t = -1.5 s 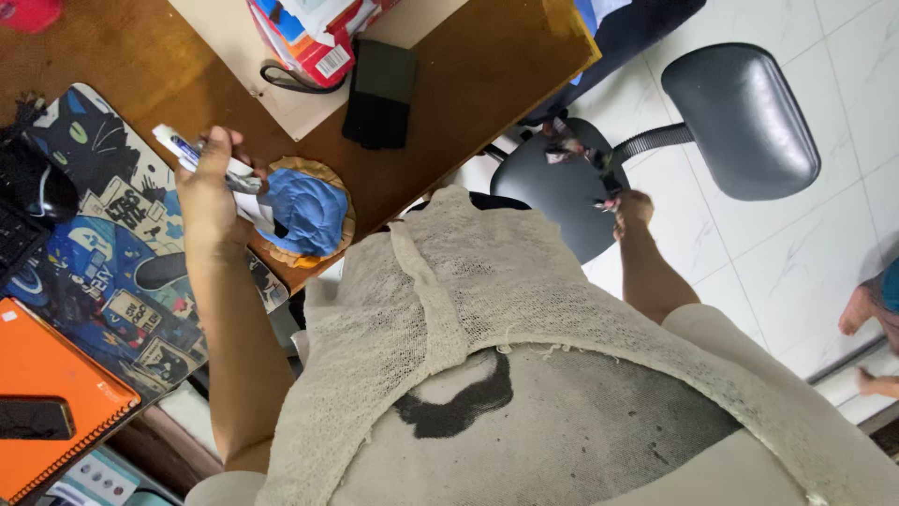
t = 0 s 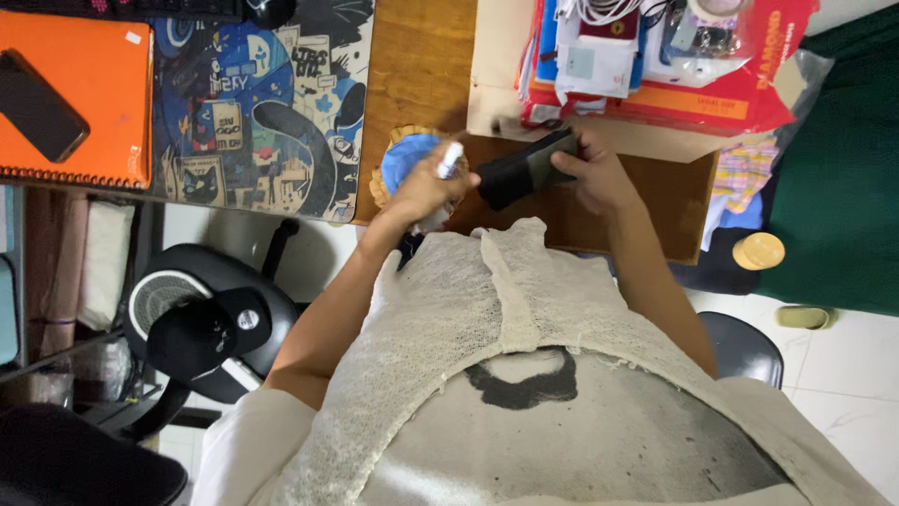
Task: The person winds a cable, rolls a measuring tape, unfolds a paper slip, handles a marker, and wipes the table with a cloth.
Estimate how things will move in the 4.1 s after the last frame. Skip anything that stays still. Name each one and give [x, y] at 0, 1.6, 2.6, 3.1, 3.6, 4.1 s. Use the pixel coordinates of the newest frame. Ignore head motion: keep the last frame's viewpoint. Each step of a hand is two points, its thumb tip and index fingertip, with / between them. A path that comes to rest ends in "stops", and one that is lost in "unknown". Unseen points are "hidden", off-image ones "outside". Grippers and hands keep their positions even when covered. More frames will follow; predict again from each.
blue and orange cloth: [409, 164] [480, 197] [399, 76] [404, 64] [395, 165] [318, 21]
white marker with paper slip: [442, 180] [454, 190] [316, 192] [325, 197] [235, 201] [233, 195]
left hand: [471, 175]/[461, 141] [485, 191]/[475, 185] [315, 163]/[314, 168] [330, 171]/[329, 174] [240, 174]/[241, 174] [237, 169]/[242, 168]
right hand: [553, 161]/[553, 144] [482, 221]/[488, 158] [408, 56]/[410, 55] [401, 96]/[387, 89] [412, 160]/[413, 145] [345, 18]/[353, 12]

